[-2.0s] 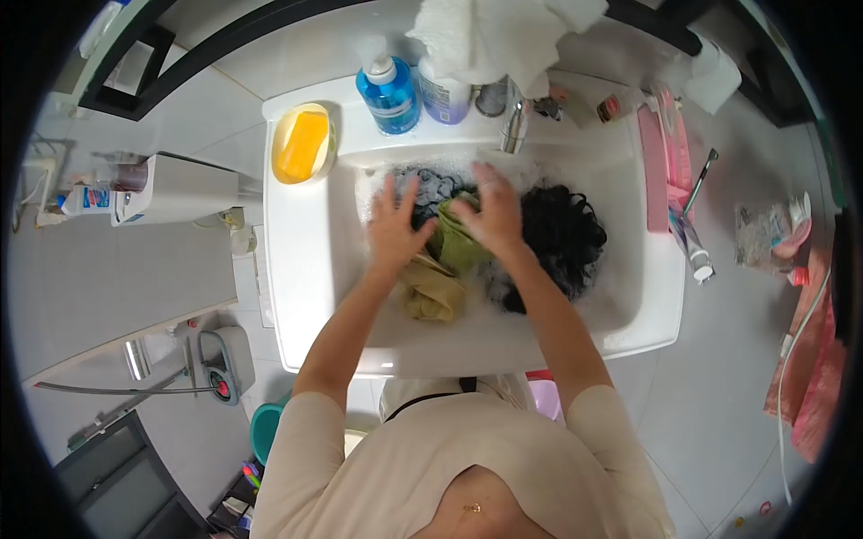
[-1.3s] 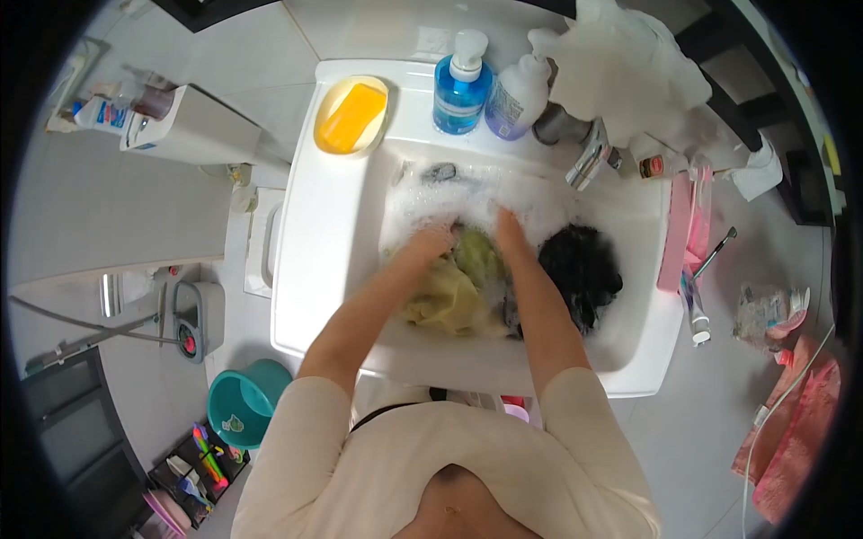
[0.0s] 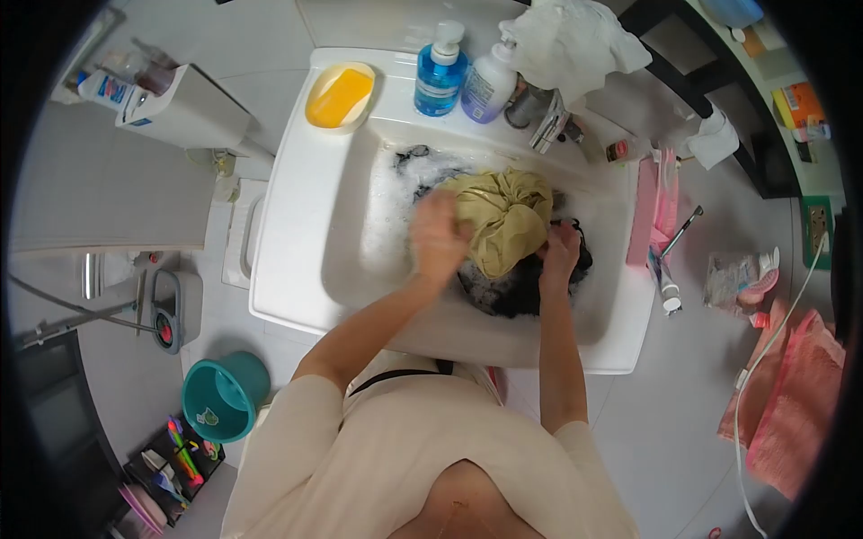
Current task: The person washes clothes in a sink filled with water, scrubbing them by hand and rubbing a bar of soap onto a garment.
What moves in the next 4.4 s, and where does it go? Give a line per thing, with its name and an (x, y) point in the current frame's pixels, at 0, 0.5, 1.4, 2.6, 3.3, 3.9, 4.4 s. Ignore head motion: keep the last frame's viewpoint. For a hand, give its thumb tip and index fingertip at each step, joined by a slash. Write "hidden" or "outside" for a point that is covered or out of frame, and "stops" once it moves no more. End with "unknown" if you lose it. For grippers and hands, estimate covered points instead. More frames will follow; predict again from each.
pale yellow garment: (503, 218) (456, 207) (418, 242) (472, 232) (436, 225) (464, 230) (450, 216)
left hand: (472, 228)/(464, 196) (416, 175)/(412, 172) (456, 219)/(450, 219) (499, 255)/(496, 246) (405, 199)/(394, 187) (505, 252)/(506, 241) (444, 212)/(441, 174)
right hand: (542, 220)/(551, 215) (515, 221)/(510, 208) (483, 209)/(466, 205) (486, 237)/(494, 226) (475, 216)/(494, 195) (477, 226)/(479, 208) (483, 204)/(506, 181)

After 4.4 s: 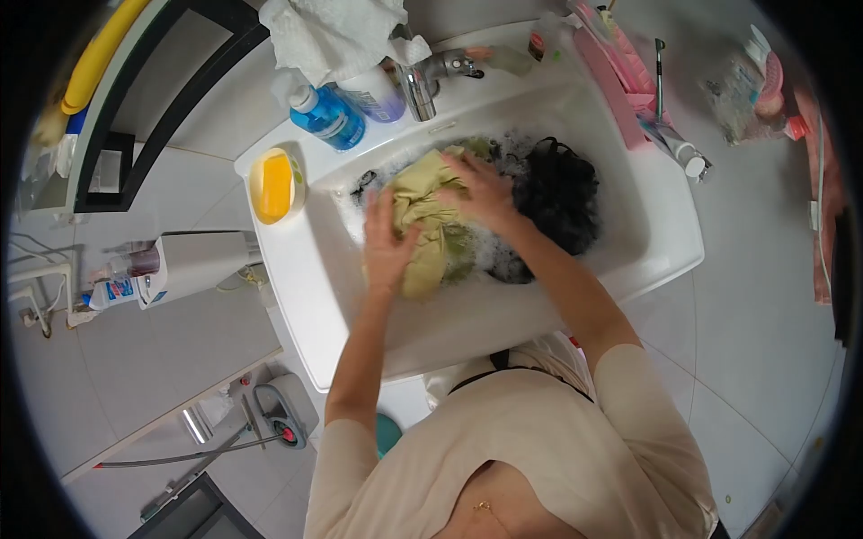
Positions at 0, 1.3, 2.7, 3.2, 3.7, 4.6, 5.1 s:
pale yellow garment: (427, 220) (415, 244) (428, 243) (429, 229) (433, 250) (435, 252) (411, 263)
left hand: (414, 222)/(387, 193) (437, 281)/(433, 277) (395, 216)/(399, 227) (419, 241)/(407, 225) (424, 222)/(418, 220) (416, 260)/(401, 242) (390, 234)/(380, 232)
right hand: (446, 191)/(452, 155) (403, 229)/(405, 217) (431, 206)/(425, 215) (451, 190)/(441, 185) (434, 211)/(415, 216) (432, 219)/(441, 205) (419, 225)/(416, 226)

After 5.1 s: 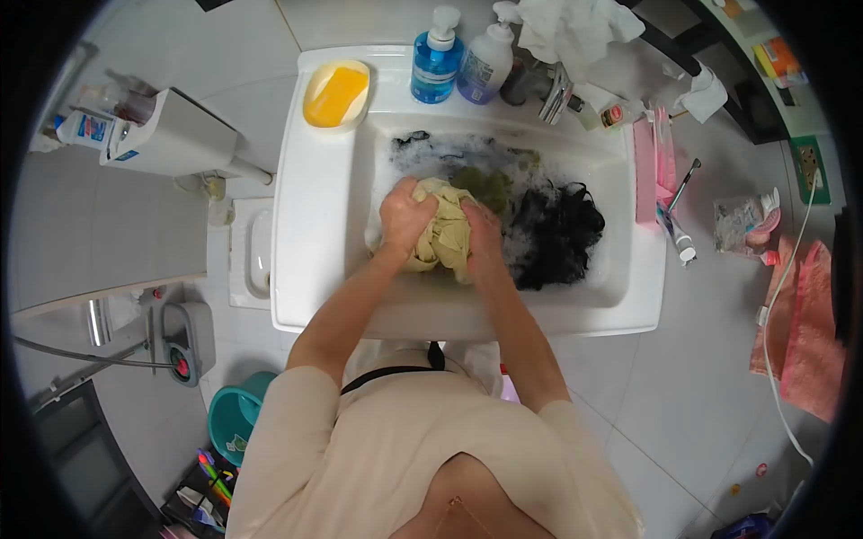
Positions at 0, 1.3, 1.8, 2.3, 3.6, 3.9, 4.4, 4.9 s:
pale yellow garment: (440, 229) (448, 239) (444, 251) (442, 251) (455, 242) (446, 240) (445, 236) (453, 227)
orange-yellow soap bar: (337, 93) (337, 93) (337, 93) (337, 93) (337, 93) (337, 93) (345, 89) (341, 75)
left hand: (432, 195)/(421, 189) (418, 169)/(448, 174) (490, 243)/(481, 224) (428, 185)/(426, 188) (443, 208)/(453, 193) (426, 200)/(443, 188) (346, 104)/(339, 90) (352, 79)/(328, 72)
right hand: (467, 199)/(460, 199) (479, 207)/(476, 198) (462, 210)/(454, 207) (471, 204)/(463, 207) (498, 198)/(496, 189) (471, 221)/(458, 207) (465, 218)/(463, 195) (466, 221)/(463, 192)

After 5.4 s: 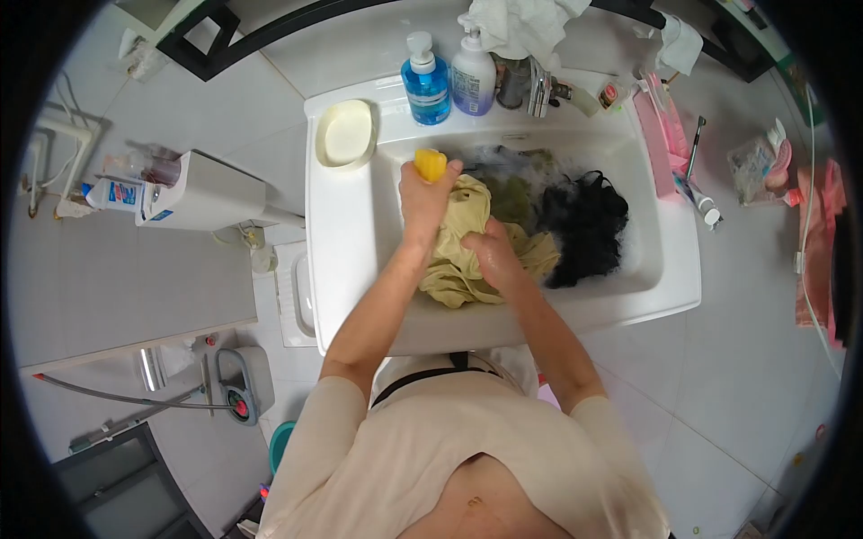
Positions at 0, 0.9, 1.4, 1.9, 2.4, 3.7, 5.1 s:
pale yellow garment: (465, 247) (468, 237) (471, 269) (472, 263) (495, 263) (502, 263) (476, 260)
orange-yellow soap bar: (430, 166) (343, 136) stops
left hand: (463, 171)/(437, 169) (428, 179)/(433, 175) (450, 254)/(462, 244) (457, 222)/(463, 212) (473, 205)/(473, 224) (509, 242)/(498, 242) (532, 230)/(524, 236)
right hand: (460, 239)/(452, 217) (481, 209)/(475, 196) (473, 198)/(461, 186) (482, 236)/(479, 221) (490, 250)/(491, 250) (548, 234)/(541, 228) (515, 240)/(517, 243)

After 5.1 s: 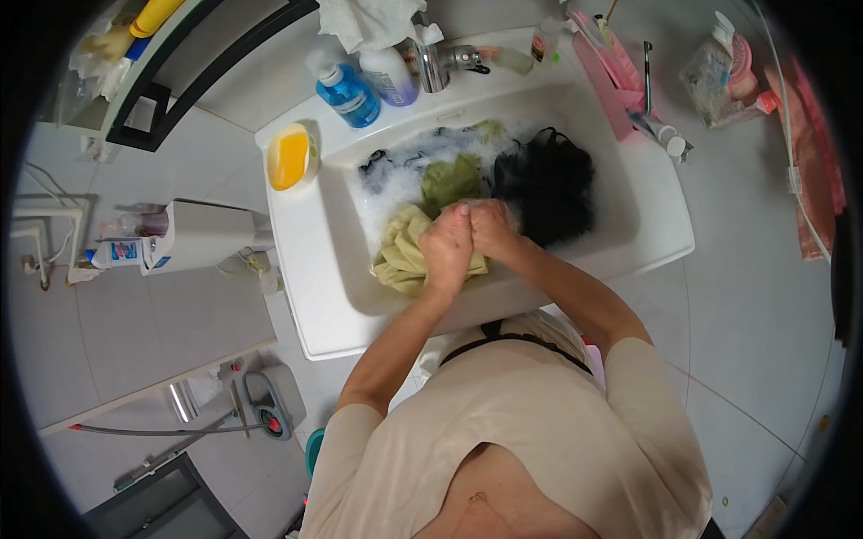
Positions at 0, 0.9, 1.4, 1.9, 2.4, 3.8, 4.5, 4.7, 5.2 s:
pale yellow garment: (417, 248) (432, 235) (421, 242) (433, 255) (449, 240) (423, 248) (420, 249) (432, 245) (429, 248)
left hand: (462, 207)/(462, 213) (407, 174)/(409, 174) (469, 201)/(458, 208) (379, 171)/(387, 184) (423, 230)/(419, 223) (450, 199)/(442, 208) (468, 200)/(455, 202) (415, 192)/(409, 198) (388, 178)/(390, 192)
right hand: (454, 219)/(459, 222) (442, 200)/(455, 194) (440, 165)/(436, 181) (417, 222)/(422, 222) (477, 174)/(475, 172) (450, 182)/(444, 186) (455, 184)/(447, 183) (431, 198)/(422, 206) (440, 222)/(438, 215)

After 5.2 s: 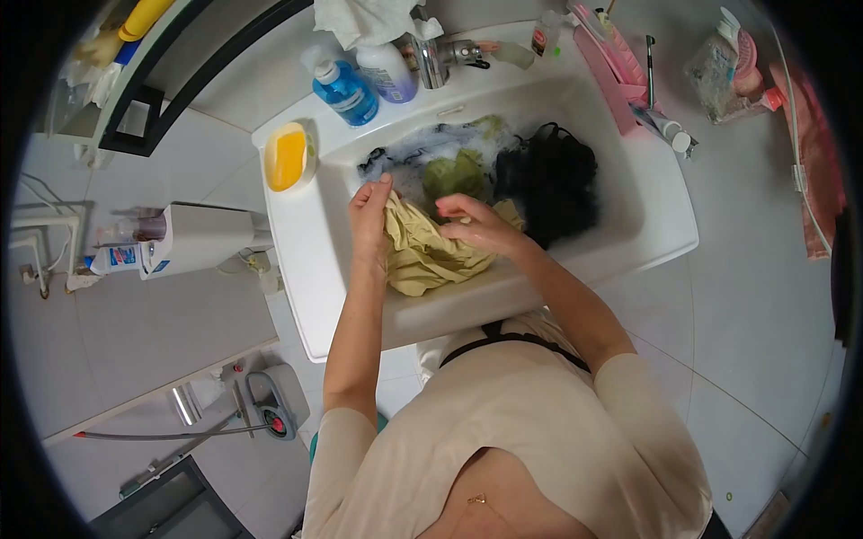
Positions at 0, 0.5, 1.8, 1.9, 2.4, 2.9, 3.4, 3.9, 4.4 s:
pale yellow garment: (431, 248) (454, 224) (445, 240) (426, 248) (421, 249) (419, 253) (456, 228) (454, 233) (461, 230)
left hand: (388, 177)/(390, 191) (421, 208)/(419, 209) (441, 189)/(438, 199) (485, 213)/(479, 225) (477, 213)/(471, 226) (471, 213)/(464, 225) (456, 211)/(451, 189) (513, 233)/(508, 212) (462, 183)/(450, 179)
right hand: (442, 221)/(440, 213) (487, 159)/(483, 153) (456, 187)/(440, 190) (464, 191)/(450, 197) (476, 176)/(463, 189) (471, 190)/(467, 202) (470, 156)/(466, 161) (493, 166)/(482, 172) (486, 173)/(472, 181)

